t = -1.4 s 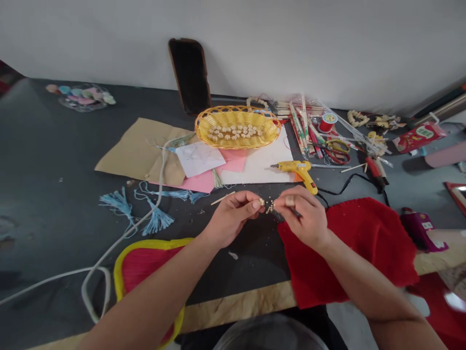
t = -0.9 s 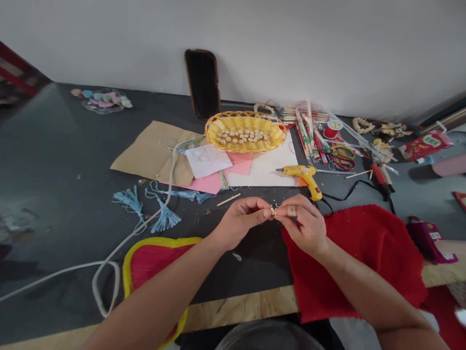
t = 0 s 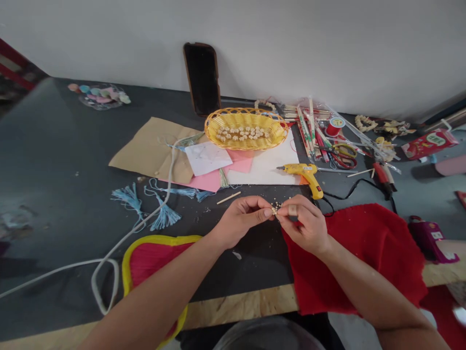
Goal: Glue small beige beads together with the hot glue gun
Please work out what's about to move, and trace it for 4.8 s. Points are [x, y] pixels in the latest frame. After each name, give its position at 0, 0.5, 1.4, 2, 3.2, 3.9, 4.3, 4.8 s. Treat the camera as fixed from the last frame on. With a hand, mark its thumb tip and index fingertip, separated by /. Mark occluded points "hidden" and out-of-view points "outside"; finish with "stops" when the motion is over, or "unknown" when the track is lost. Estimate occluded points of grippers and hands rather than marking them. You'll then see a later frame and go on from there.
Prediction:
yellow hot glue gun: [307, 172] [307, 172] [307, 172] [307, 172] [307, 172] [308, 176] [323, 182] [315, 198]
small beige bead cluster: [274, 211] [275, 212] [276, 223] [276, 223] [268, 205] [265, 201] [265, 202] [263, 198]
left hand: [274, 212]/[272, 214] [274, 212]/[273, 216] [279, 224]/[273, 229] [278, 221]/[275, 224] [269, 206]/[266, 209] [267, 204]/[262, 208] [266, 203]/[263, 207] [263, 198]/[260, 203]
right hand: [280, 214]/[277, 216] [280, 216]/[279, 214] [278, 226]/[275, 221] [278, 226]/[276, 221] [318, 193]/[314, 189] [311, 186]/[313, 190] [322, 204]/[315, 196] [321, 214]/[303, 213]

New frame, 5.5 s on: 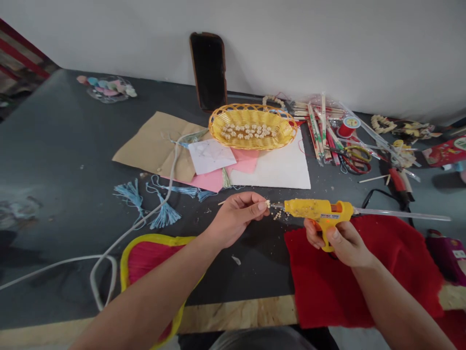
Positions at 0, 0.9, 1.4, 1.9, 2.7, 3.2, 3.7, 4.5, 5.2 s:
yellow hot glue gun: [322, 214] [321, 215] [321, 214] [321, 214] [325, 195] [303, 175] stops
small beige bead cluster: [268, 203] [269, 205] [269, 205] [269, 205] [267, 203] [268, 205] [268, 205] [282, 224] [282, 225]
left hand: [269, 204]/[265, 208] [269, 205]/[267, 210] [269, 205]/[266, 210] [269, 205]/[266, 209] [269, 203]/[265, 208] [269, 205]/[265, 210] [270, 206]/[266, 211] [283, 226]/[280, 227] [282, 227]/[278, 227]
right hand: [331, 231]/[313, 235] [329, 232]/[316, 239] [330, 232]/[316, 239] [329, 231]/[318, 239] [333, 199]/[321, 200] [321, 183]/[321, 178] [275, 219]/[274, 220] [287, 228]/[283, 228] [287, 227]/[285, 229]

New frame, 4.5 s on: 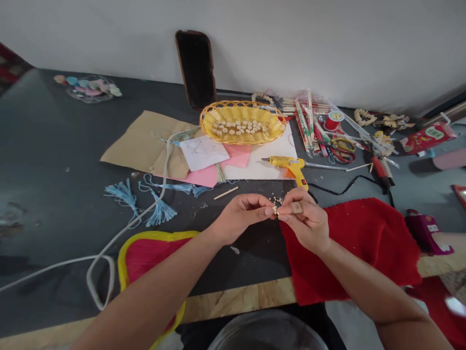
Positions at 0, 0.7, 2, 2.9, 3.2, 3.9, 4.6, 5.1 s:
left hand: [276, 211]/[274, 213] [276, 212]/[272, 214] [277, 215]/[274, 217] [277, 214]/[274, 215] [276, 213]/[270, 215] [270, 199]/[259, 217] [260, 193]/[257, 190] [278, 217]/[274, 219]

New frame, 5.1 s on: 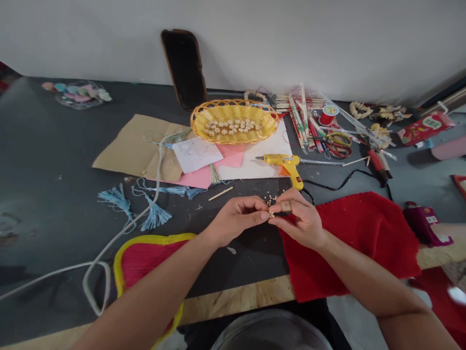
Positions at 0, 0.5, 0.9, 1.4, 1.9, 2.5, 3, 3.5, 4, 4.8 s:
yellow hot glue gun: [287, 163] [287, 163] [287, 163] [287, 163] [287, 163] [324, 158] [320, 165] [302, 186] stops
small beige bead cluster: [272, 214] [270, 214] [263, 204] [250, 186] [250, 187] [255, 197] [253, 195] stops
left hand: [271, 216]/[269, 218] [270, 215]/[266, 219] [263, 203]/[261, 206] [251, 188]/[247, 193] [251, 190]/[248, 194] [255, 198]/[253, 200] [251, 195]/[251, 198] stops
right hand: [271, 218]/[270, 212] [272, 218]/[270, 211] [300, 189]/[296, 183] [291, 192]/[286, 191] [291, 182]/[298, 172] [319, 177]/[318, 169] [317, 188]/[309, 182] [311, 201]/[296, 205] [310, 202]/[299, 208] [310, 202]/[300, 208]

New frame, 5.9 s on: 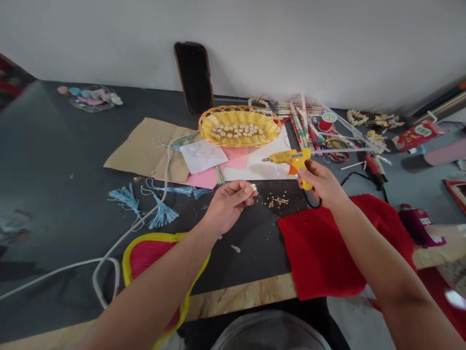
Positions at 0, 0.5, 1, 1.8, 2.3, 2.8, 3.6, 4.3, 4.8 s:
small beige bead cluster: [253, 188] [255, 190] [257, 190] [257, 192] [268, 204] [268, 205] [266, 204] [273, 207] [273, 206]
left hand: [253, 189]/[250, 193] [255, 191]/[253, 195] [256, 192]/[255, 196] [258, 193]/[257, 197] [267, 206]/[265, 208] [268, 206]/[266, 207] [267, 204]/[265, 208] [270, 206]/[271, 207] [272, 209]/[275, 209]
right hand: [299, 169]/[298, 167] [282, 197]/[278, 196] [275, 202]/[276, 204] [271, 191]/[270, 194] [273, 206]/[272, 206] [277, 207]/[273, 204] [275, 209]/[271, 207] stops

